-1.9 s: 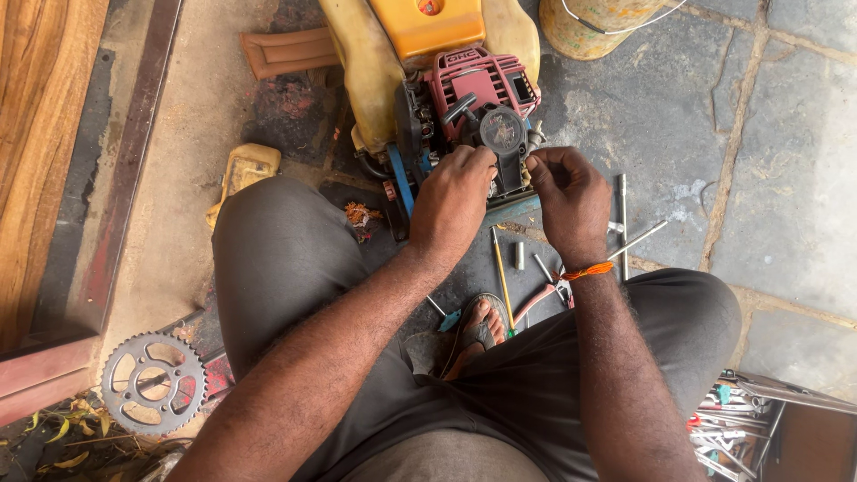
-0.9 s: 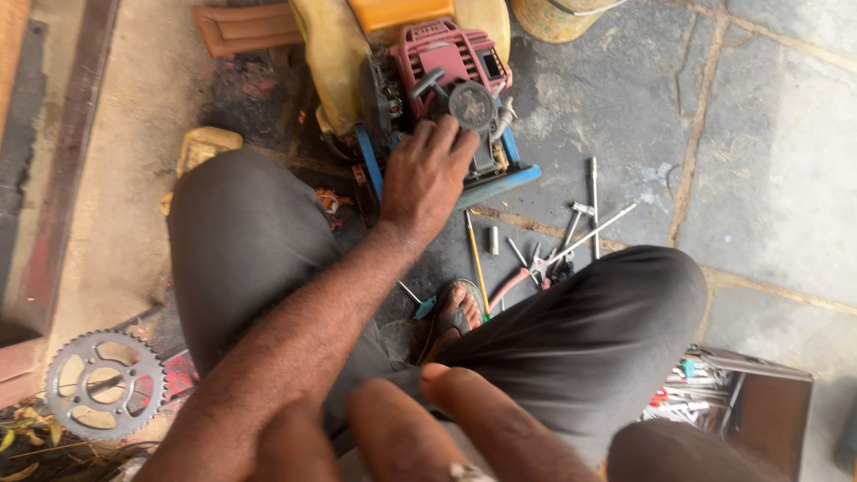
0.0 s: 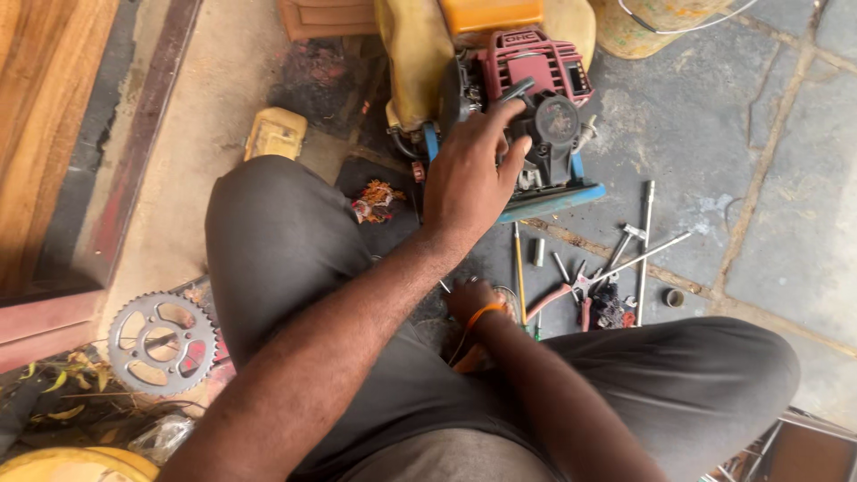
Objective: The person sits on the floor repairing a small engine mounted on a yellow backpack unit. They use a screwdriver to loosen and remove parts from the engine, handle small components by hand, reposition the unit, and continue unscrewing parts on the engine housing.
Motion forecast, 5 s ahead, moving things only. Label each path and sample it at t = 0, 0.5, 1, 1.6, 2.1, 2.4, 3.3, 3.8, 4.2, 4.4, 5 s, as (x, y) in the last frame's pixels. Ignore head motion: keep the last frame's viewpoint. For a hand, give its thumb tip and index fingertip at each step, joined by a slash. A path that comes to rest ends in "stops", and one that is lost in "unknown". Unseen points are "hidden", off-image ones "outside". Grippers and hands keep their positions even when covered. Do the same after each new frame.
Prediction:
blue T-handle screwdriver: (447, 289) (435, 277) (490, 228) (647, 85) (647, 73) (646, 74) (637, 95) (620, 91) (632, 87) (622, 87) (617, 103)
left hand: (525, 143)/(515, 105) (454, 76)/(443, 67) (486, 91)/(481, 91) (587, 141)/(601, 125) (586, 138)/(586, 125) (581, 134)/(580, 123) (575, 141)/(566, 135) (572, 134)/(568, 132) (568, 136)/(556, 127) (570, 133)/(557, 124) (568, 142)/(558, 126)
right hand: (456, 319)/(449, 304) (449, 298)/(441, 293) (431, 304)/(435, 296) (647, 101)/(651, 71) (639, 98)/(644, 72) (632, 100)/(638, 73) (597, 123)/(617, 66) (626, 124)/(623, 96) (578, 128)/(583, 122) (572, 124)/(584, 126) (568, 131)/(577, 123)

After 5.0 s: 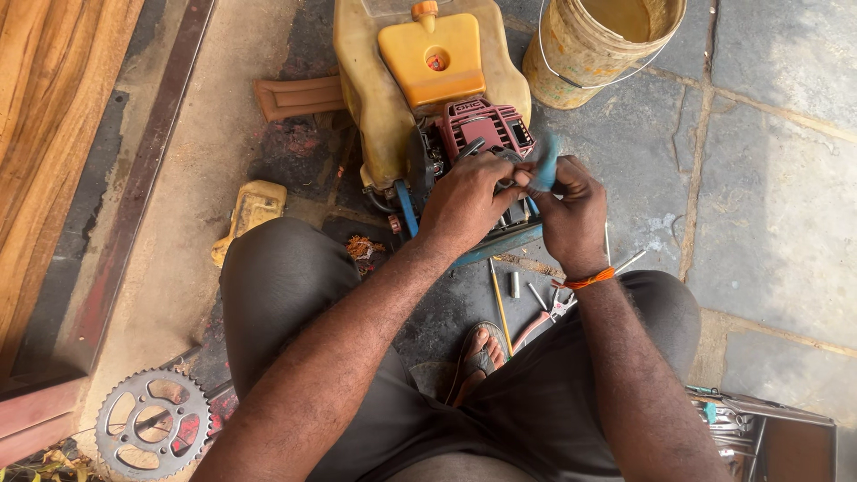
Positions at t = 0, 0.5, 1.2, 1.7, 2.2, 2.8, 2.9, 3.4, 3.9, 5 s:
blue T-handle screwdriver: (542, 165) (547, 164) (541, 160) (534, 170) (527, 181) (542, 148) (529, 180) (535, 175) (532, 182) hidden
right hand: (517, 180)/(523, 173) (518, 184)/(523, 174) (511, 190)/(565, 130) (538, 191)/(522, 155) (523, 193)/(524, 125) (530, 164)/(531, 141) (521, 148)/(527, 136) (523, 161)/(543, 120) (523, 193)/(529, 113) (559, 198)/(528, 161)

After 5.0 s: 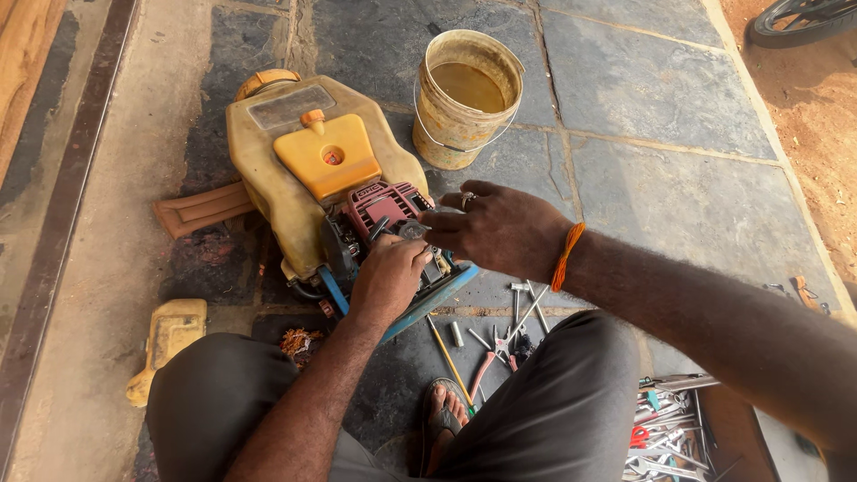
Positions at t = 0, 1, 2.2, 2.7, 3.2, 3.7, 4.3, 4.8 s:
blue T-handle screwdriver: hidden (421, 238) (453, 215) (464, 214) (454, 220) (439, 215) (444, 223) (448, 219)
left hand: (428, 256)/(423, 251) (421, 259)/(419, 259) (429, 251)/(428, 241) (443, 240)/(440, 234) (438, 244)/(434, 236) (432, 240)/(427, 243) (432, 241)/(431, 242) (442, 237)/(438, 232)
right hand: (459, 257)/(426, 232) (415, 251)/(439, 233) (434, 220)/(439, 214) (446, 212)/(456, 215) (440, 218)/(447, 215) (433, 231)/(441, 202) (434, 246)/(446, 214) (452, 221)/(442, 204)

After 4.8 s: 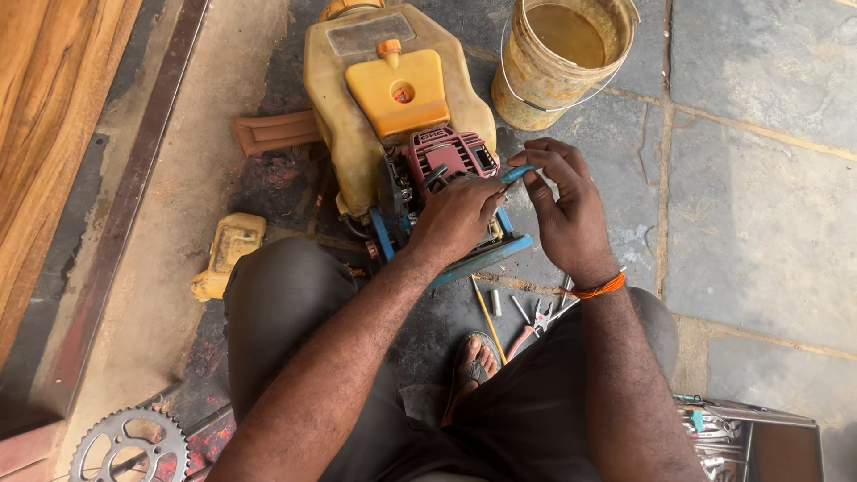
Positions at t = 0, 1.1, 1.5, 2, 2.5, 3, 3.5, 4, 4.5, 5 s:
blue T-handle screwdriver: (514, 175) (552, 161) (551, 163) (492, 181) (489, 179) (499, 176) (472, 189) (488, 189) (494, 178) (475, 185)
left hand: (504, 196)/(501, 190) (494, 213)/(493, 200) (495, 216)/(488, 200) (480, 206)/(479, 194) (475, 200)/(476, 187) (481, 202)/(480, 186) (462, 206)/(457, 201) (469, 209)/(465, 201) (474, 204)/(471, 196) (471, 201)/(470, 194)
right hand: (518, 178)/(511, 156) (554, 168)/(555, 145) (552, 171)/(551, 147) (494, 190)/(492, 167) (485, 188)/(485, 167) (489, 183)/(491, 161) (452, 177)/(469, 176) (460, 181)/(480, 192) (488, 202)/(497, 148) (492, 185)/(508, 144)

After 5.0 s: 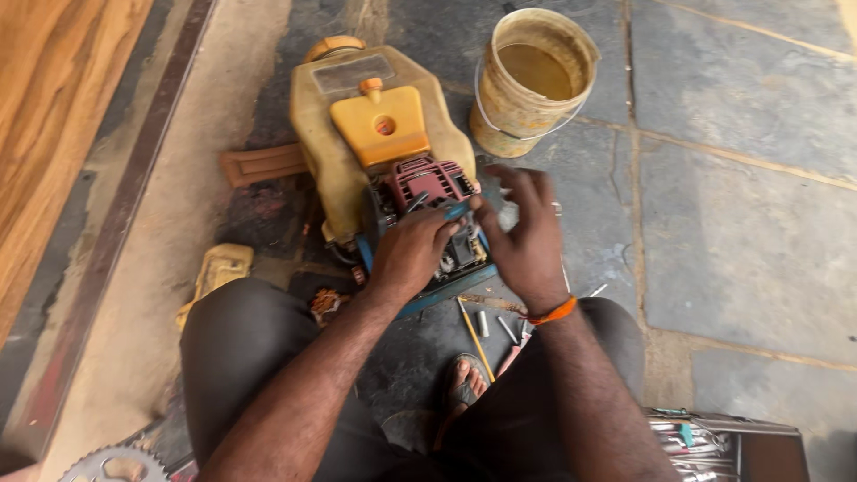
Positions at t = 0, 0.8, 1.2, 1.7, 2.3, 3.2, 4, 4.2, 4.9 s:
blue T-handle screwdriver: (458, 212) (476, 201) (481, 205) (476, 212) (474, 214) (482, 211) (471, 213) (480, 215) (484, 219)
left hand: (455, 227)/(454, 220) (466, 230)/(466, 218) (468, 222)/(466, 216) (472, 228)/(456, 215) (472, 229)/(458, 219) (466, 231)/(462, 215) stops
right hand: (474, 211)/(487, 173) (486, 211)/(472, 206) (494, 204)/(501, 187) (475, 223)/(475, 197) (489, 198)/(510, 169) (465, 219)/(490, 188) (487, 218)/(472, 212) (487, 206)/(491, 192) (490, 206)/(485, 191)

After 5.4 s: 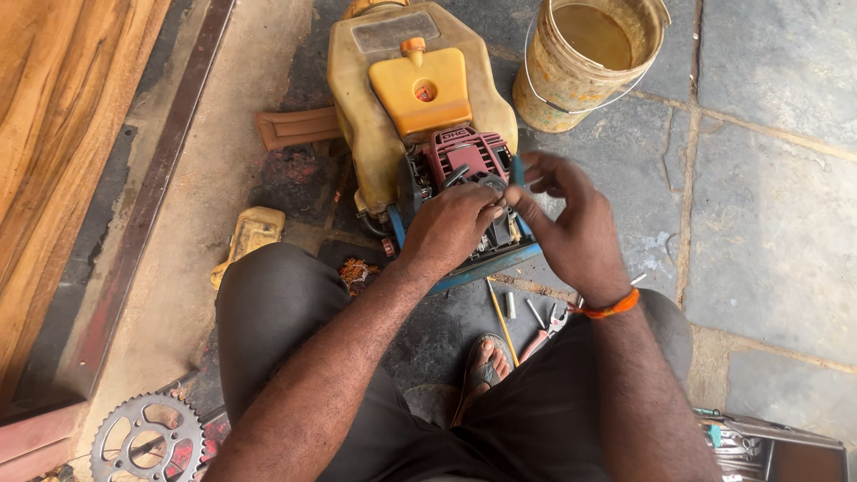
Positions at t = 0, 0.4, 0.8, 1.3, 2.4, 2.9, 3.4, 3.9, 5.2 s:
blue T-handle screwdriver: (517, 175) (514, 195) (526, 181) (532, 180) (423, 339) (425, 346) stops
small yellow plastic fuel tank: (252, 236) (252, 236) (252, 236) (252, 236) (252, 236) (262, 246) (265, 249) (188, 104) (512, 272)
left hand: (504, 211)/(496, 199) (502, 213)/(497, 197) (506, 206)/(497, 200) (500, 214)/(481, 200) (46, 196)/(65, 186) (264, 251)/(221, 238) (272, 251)/(238, 239) (192, 214)/(139, 142) (467, 264)/(453, 256)
right hand: (520, 196)/(522, 168) (526, 199)/(520, 173) (556, 172)/(552, 155) (498, 204)/(504, 199) (436, 353)/(438, 341) (448, 347)/(439, 323) (502, 269)/(483, 251) (560, 211)/(521, 204) (557, 245)/(532, 249)

